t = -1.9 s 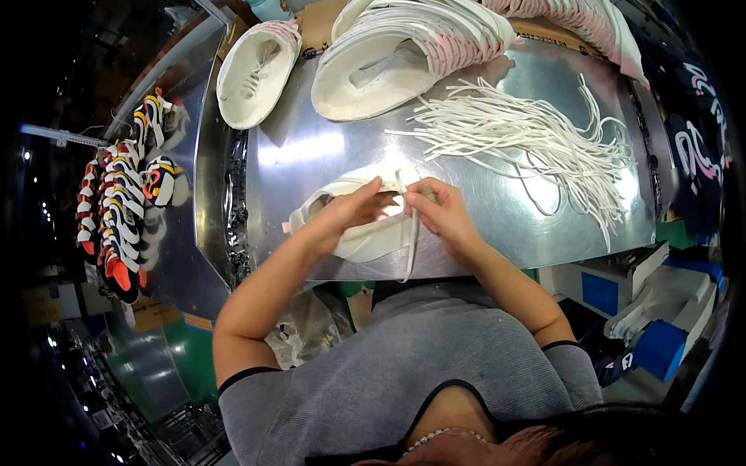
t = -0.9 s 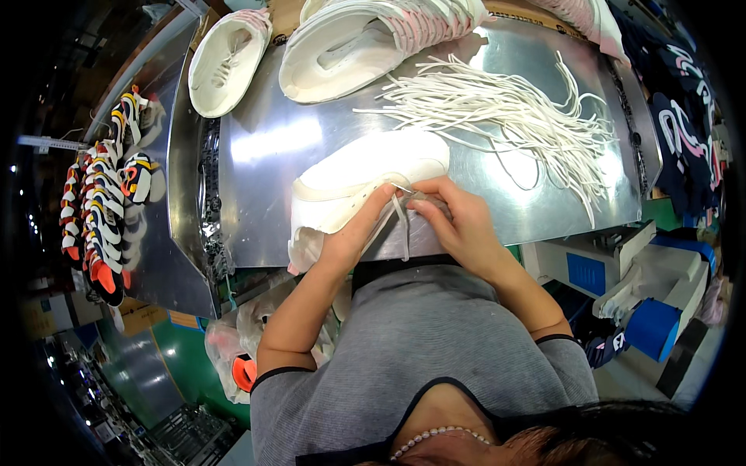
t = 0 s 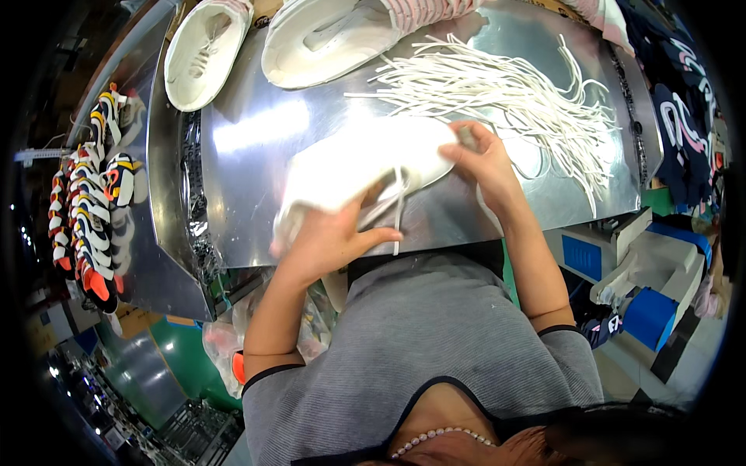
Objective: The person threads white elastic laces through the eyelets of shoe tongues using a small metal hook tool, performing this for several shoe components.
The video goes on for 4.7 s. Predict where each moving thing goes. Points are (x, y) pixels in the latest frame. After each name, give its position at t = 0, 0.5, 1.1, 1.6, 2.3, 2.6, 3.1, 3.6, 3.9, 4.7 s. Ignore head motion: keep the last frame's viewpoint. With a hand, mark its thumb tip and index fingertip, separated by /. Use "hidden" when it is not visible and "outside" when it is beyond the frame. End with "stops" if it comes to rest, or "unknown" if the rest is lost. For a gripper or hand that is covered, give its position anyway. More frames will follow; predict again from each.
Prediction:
white shoe upper with pink heel: (361, 169) (357, 84) (370, 172) (378, 174) (389, 171) (387, 180) (378, 159) (369, 170) (380, 169) (397, 163)
white shoelace: (400, 198) (397, 142) (416, 164) (414, 171) (405, 167) (411, 203) (438, 212) (422, 216) (429, 212) (416, 185)
small metal hook tool: (464, 140) (417, 199) (444, 165) (439, 153) (495, 171) (519, 180) (499, 141) (475, 147) (477, 153) (483, 159)
left hand: (389, 220)/(383, 189) (352, 142)/(358, 112) (376, 201)/(372, 177) (403, 175)/(390, 177) (402, 192)/(407, 175) (390, 220)/(401, 212) (400, 184)/(406, 171) (418, 171)/(419, 177) (413, 159)/(412, 154) (344, 153)/(338, 151)
right hand: (441, 147)/(442, 129) (394, 214)/(405, 219) (421, 174)/(418, 165) (424, 158)/(430, 141) (407, 185)/(415, 177) (489, 184)/(484, 170) (480, 149)/(478, 132) (448, 151)/(454, 142) (461, 151)/(464, 155) (459, 154)/(460, 154)

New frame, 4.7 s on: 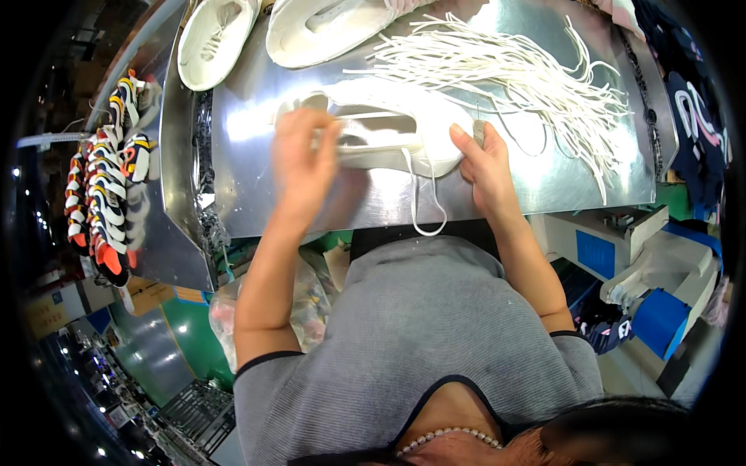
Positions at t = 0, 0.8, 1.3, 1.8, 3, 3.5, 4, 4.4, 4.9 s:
white shoe upper with pink heel: (382, 130) (387, 120) (371, 141) (376, 140) (389, 147) (378, 157) (378, 148) (386, 149) (389, 161)
white shoelace: (408, 157) (422, 147) (418, 148) (415, 153) (430, 165) (384, 141) (412, 143) (412, 145) (419, 160)
small metal hook tool: (479, 133) (506, 145) (441, 124) (432, 123) (455, 118) (453, 127) (451, 137) (433, 180) (465, 169)
left hand: (336, 124)/(331, 123) (393, 147)/(391, 140) (372, 133)/(365, 141) (399, 109)/(398, 128) (400, 144)/(400, 139) (275, 173)/(271, 148) (396, 175)/(391, 166) (402, 172)/(386, 159) (405, 186)/(396, 170)
right hand: (453, 126)/(456, 128) (476, 149)/(477, 116) (417, 129)/(419, 111) (411, 130)/(424, 111) (446, 113)/(444, 106) (427, 109)/(430, 102) (440, 133)/(442, 118) (431, 182)/(436, 169) (442, 178)/(449, 168)

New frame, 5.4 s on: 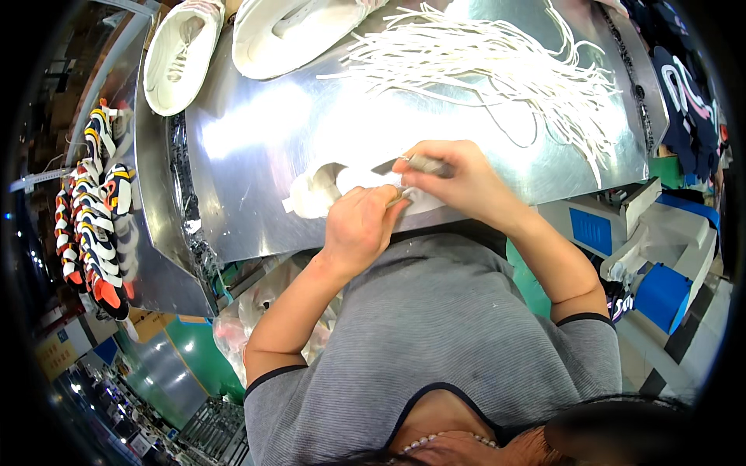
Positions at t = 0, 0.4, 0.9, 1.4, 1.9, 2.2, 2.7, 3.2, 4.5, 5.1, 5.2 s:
white shoe upper with pink heel: (373, 172) (369, 185) (371, 187) (377, 181) (377, 181) (376, 180) (376, 181) (385, 176) (382, 125) (381, 141) (378, 141)
white shoelace: (399, 181) (403, 187) (400, 189) (392, 191) (418, 185) (416, 181) (409, 184) (422, 178) (420, 132) stops
small metal hook tool: (425, 164) (417, 147) (431, 174) (388, 165) (420, 168) (428, 168) (412, 169) (463, 152) (449, 152) (447, 139) (443, 139)
left hand: (403, 204)/(394, 194) (397, 196)/(351, 146) (384, 180)/(361, 154) (384, 187)/(365, 155) (394, 176)/(365, 149) (394, 173)/(363, 149) (392, 180)/(367, 153) (382, 171)/(371, 145) (414, 170)/(409, 154) (402, 166)/(399, 147) (407, 171)/(400, 148)
right hand: (409, 182)/(399, 168) (393, 159)/(387, 155) (417, 175)/(418, 166) (391, 177)/(400, 171) (427, 173)/(427, 163) (424, 172)/(430, 165) (413, 173)/(420, 169) (451, 157)/(452, 149) (425, 156)/(422, 155) (430, 144)/(432, 131) (426, 143)/(427, 129)

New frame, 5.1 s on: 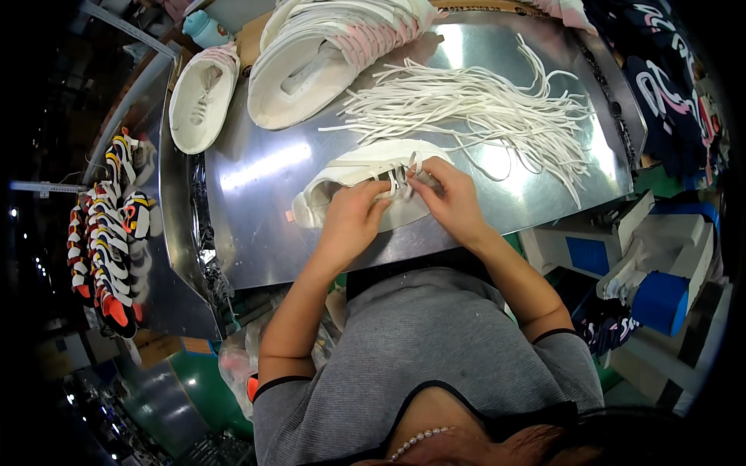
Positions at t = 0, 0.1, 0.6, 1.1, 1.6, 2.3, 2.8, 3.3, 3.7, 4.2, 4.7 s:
white shoe upper with pink heel: (371, 184) (368, 184) (374, 183) (367, 184) (371, 200) (368, 203) (360, 210) (363, 211) (363, 213) (364, 211) (364, 220)
white shoelace: (402, 177) (399, 177) (400, 179) (385, 179) (392, 203) (388, 214) (401, 236) (393, 216) (391, 220) (393, 221) (390, 230)
small metal hook tool: (427, 178) (423, 179) (433, 207) (407, 206) (412, 224) (507, 193) (400, 201) (423, 179) (398, 186) (417, 206) (393, 209)
left hand: (390, 205)/(387, 189) (394, 209)/(388, 189) (399, 201)/(384, 196) (391, 209)/(381, 203) (386, 231)/(378, 224) (372, 235)/(373, 230) (379, 240)/(383, 233) (381, 234)/(379, 211) (377, 208)/(357, 186) (377, 213)/(359, 191) (370, 214)/(359, 195)
right hand: (412, 184)/(414, 172) (408, 183)/(408, 171) (423, 212)/(429, 205) (406, 205)/(412, 204) (410, 224)/(417, 223) (491, 193)/(493, 171) (392, 211)/(390, 202) (400, 194)/(398, 188) (381, 195)/(381, 186) (407, 209)/(413, 202) (399, 218)/(402, 210)

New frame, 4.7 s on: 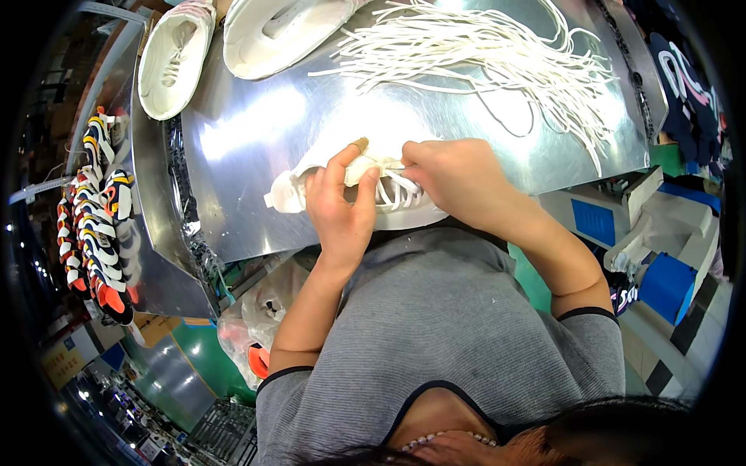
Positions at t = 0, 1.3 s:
left hand: (375, 170)/(361, 148) (400, 164)/(376, 129)
right hand: (409, 175)/(413, 165) (415, 164)/(403, 154)

